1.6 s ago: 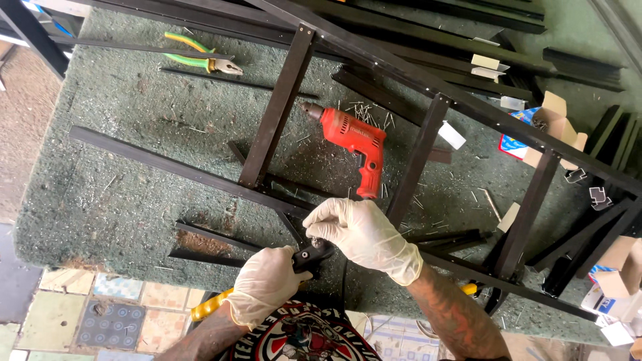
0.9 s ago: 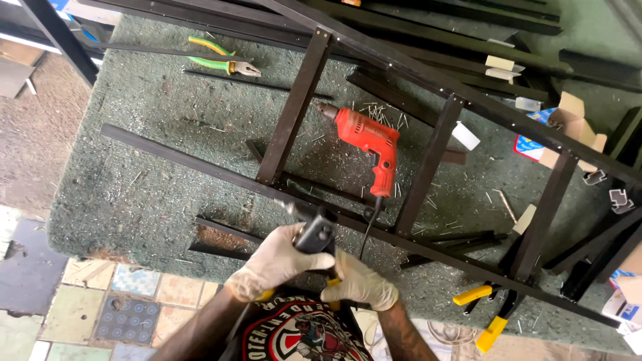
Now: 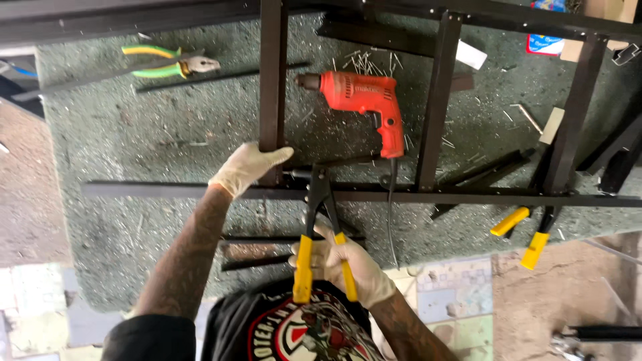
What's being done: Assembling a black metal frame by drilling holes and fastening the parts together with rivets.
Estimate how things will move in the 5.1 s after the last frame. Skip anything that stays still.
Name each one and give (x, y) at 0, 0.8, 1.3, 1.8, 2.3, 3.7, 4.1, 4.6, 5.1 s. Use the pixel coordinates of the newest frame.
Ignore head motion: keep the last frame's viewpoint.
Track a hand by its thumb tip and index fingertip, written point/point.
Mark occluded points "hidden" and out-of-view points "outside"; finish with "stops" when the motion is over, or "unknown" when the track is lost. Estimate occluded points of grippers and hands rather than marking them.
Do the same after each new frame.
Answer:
left hand: (297, 153)/(270, 160) (288, 149)/(265, 175) (286, 154)/(277, 171) (288, 201)/(265, 159) (287, 217)/(280, 162) (280, 175)/(262, 157) (281, 174)/(262, 159) (284, 166)/(279, 163) (289, 169)/(278, 164)
right hand: (329, 267)/(308, 225) (332, 265)/(308, 227) (333, 276)/(297, 242) (322, 238)/(312, 229) (325, 244)/(329, 229) (303, 214)/(298, 236) (358, 203)/(345, 199) (304, 247)/(292, 251) (357, 205)/(348, 196)

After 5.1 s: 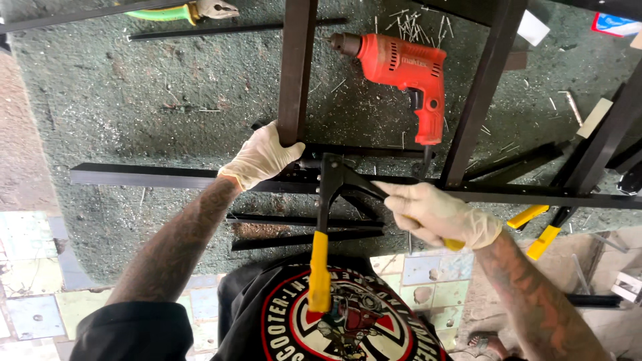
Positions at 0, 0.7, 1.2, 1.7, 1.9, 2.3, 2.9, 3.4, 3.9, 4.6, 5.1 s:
hand riveter with yellow handles: (341, 211) (354, 208) (337, 223) (314, 231) (353, 212) (331, 224) (319, 233) (334, 223) (309, 234) (326, 227) (317, 236)
right hand: (388, 200)/(375, 184) (358, 200)/(356, 181) (325, 205)/(307, 240) (309, 208)/(293, 244) (362, 203)/(347, 216) (332, 212)/(320, 252) (321, 207)/(308, 233) (349, 214)/(321, 231) (298, 217)/(286, 252) (330, 210)/(298, 243) (307, 212)/(293, 250)

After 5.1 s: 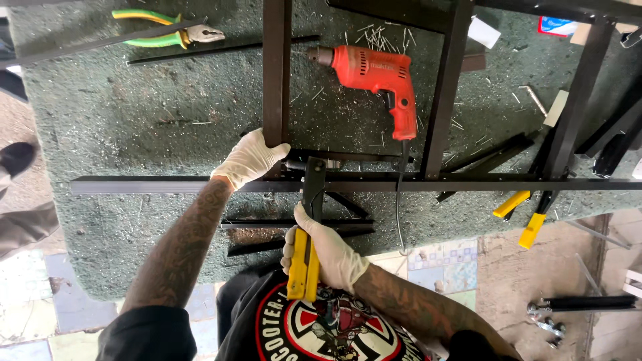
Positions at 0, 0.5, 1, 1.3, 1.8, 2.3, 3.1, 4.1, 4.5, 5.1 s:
hand riveter with yellow handles: (309, 225) (306, 226) (322, 210) (322, 213) (317, 217) (314, 216) (303, 221) (326, 207) (313, 220) (313, 219)
left hand: (292, 147)/(281, 142) (315, 194)/(301, 208) (316, 181)/(318, 203) (317, 176)/(314, 201) (318, 172)/(308, 207) (286, 141)/(260, 123) (286, 136)/(272, 124) (287, 139)/(272, 125) (284, 140)/(275, 128) (283, 141)/(271, 130)
right hand: (298, 203)/(287, 239) (297, 209)/(273, 237) (364, 201)/(357, 209) (332, 199)/(320, 218) (317, 206)/(297, 246) (314, 220)/(300, 242) (291, 216)/(271, 239) (380, 191)/(361, 184) (310, 230)/(288, 244) (302, 216)/(294, 239)

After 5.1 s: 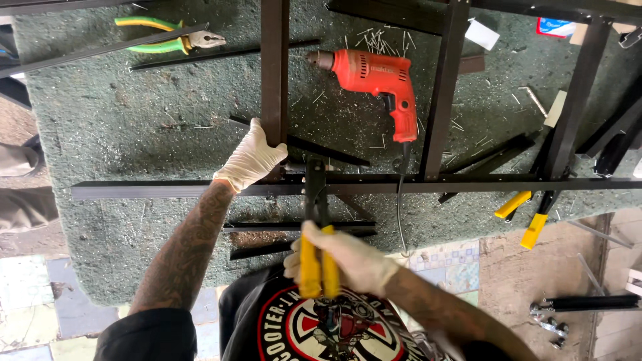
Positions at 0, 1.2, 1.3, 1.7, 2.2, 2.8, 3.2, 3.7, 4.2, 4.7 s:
hand riveter with yellow handles: (317, 223) (329, 215) (331, 210) (317, 223) (321, 223) (338, 207) (331, 212) (306, 228) (317, 221) (329, 211)
left hand: (287, 145)/(275, 134) (286, 143)/(278, 134) (287, 142)/(279, 135) (287, 142)/(276, 132) (287, 141)/(278, 135) (285, 143)/(274, 128) (285, 142)/(272, 126) (286, 141)/(274, 134) (320, 199)/(307, 213) (328, 195)/(325, 222)
right hand: (306, 220)/(298, 243) (355, 206)/(334, 230) (377, 198)/(364, 220) (323, 217)/(290, 242) (324, 212)/(305, 238) (367, 193)/(351, 195) (340, 203)/(316, 219) (292, 212)/(292, 241) (304, 217)/(293, 235) (356, 197)/(338, 222)

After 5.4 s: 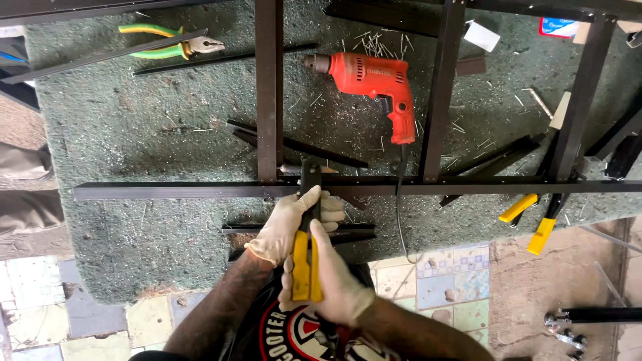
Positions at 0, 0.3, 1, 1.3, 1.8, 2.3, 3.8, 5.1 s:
left hand: (318, 186)/(332, 198) (317, 189)/(324, 205) (315, 177)/(334, 201) (322, 184)/(332, 204) (311, 179)/(337, 201) (317, 181)/(330, 202) (305, 176)/(330, 194) (300, 178)/(330, 203)
right hand: (314, 229)/(288, 267) (385, 202)/(381, 189) (314, 228)/(293, 264) (298, 237)/(291, 266) (314, 230)/(282, 266) (350, 222)/(341, 225) (326, 228)/(299, 247) (321, 223)/(286, 260)

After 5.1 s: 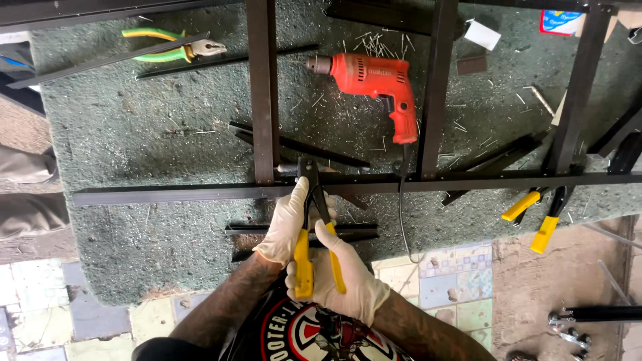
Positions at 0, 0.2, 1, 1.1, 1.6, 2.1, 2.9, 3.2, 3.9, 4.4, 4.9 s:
hand riveter with yellow handles: (312, 223) (314, 225) (306, 212) (310, 208) (390, 160) (482, 117) (476, 114) stops
red electric drill: (374, 81) (374, 81) (374, 81) (374, 81) (374, 81) (374, 81) (374, 81) (374, 81) (372, 86) (417, 110) (394, 117)
black ladder-shaped metal frame: (436, 87) (436, 87) (436, 87) (436, 87) (440, 87) (446, 92) (449, 93) (448, 94) (442, 97) (446, 88) (445, 88)
left hand: (301, 177)/(331, 202) (303, 175)/(328, 198) (335, 199)/(307, 185) (329, 193)/(307, 182) (276, 144)/(265, 138) (282, 150)/(260, 127) (305, 152)/(287, 156) (307, 159)/(287, 157) (300, 198)/(286, 182) (313, 147)/(291, 144) (304, 114)/(284, 113)
right hand: (322, 221)/(288, 258) (306, 222)/(304, 253) (310, 228)/(314, 225) (303, 232)/(303, 224) (392, 193)/(390, 158) (479, 135)/(490, 117) (396, 155)/(402, 135) (401, 151)/(407, 131) (380, 78)/(387, 95) (425, 113)/(419, 104) (400, 116)/(399, 109)

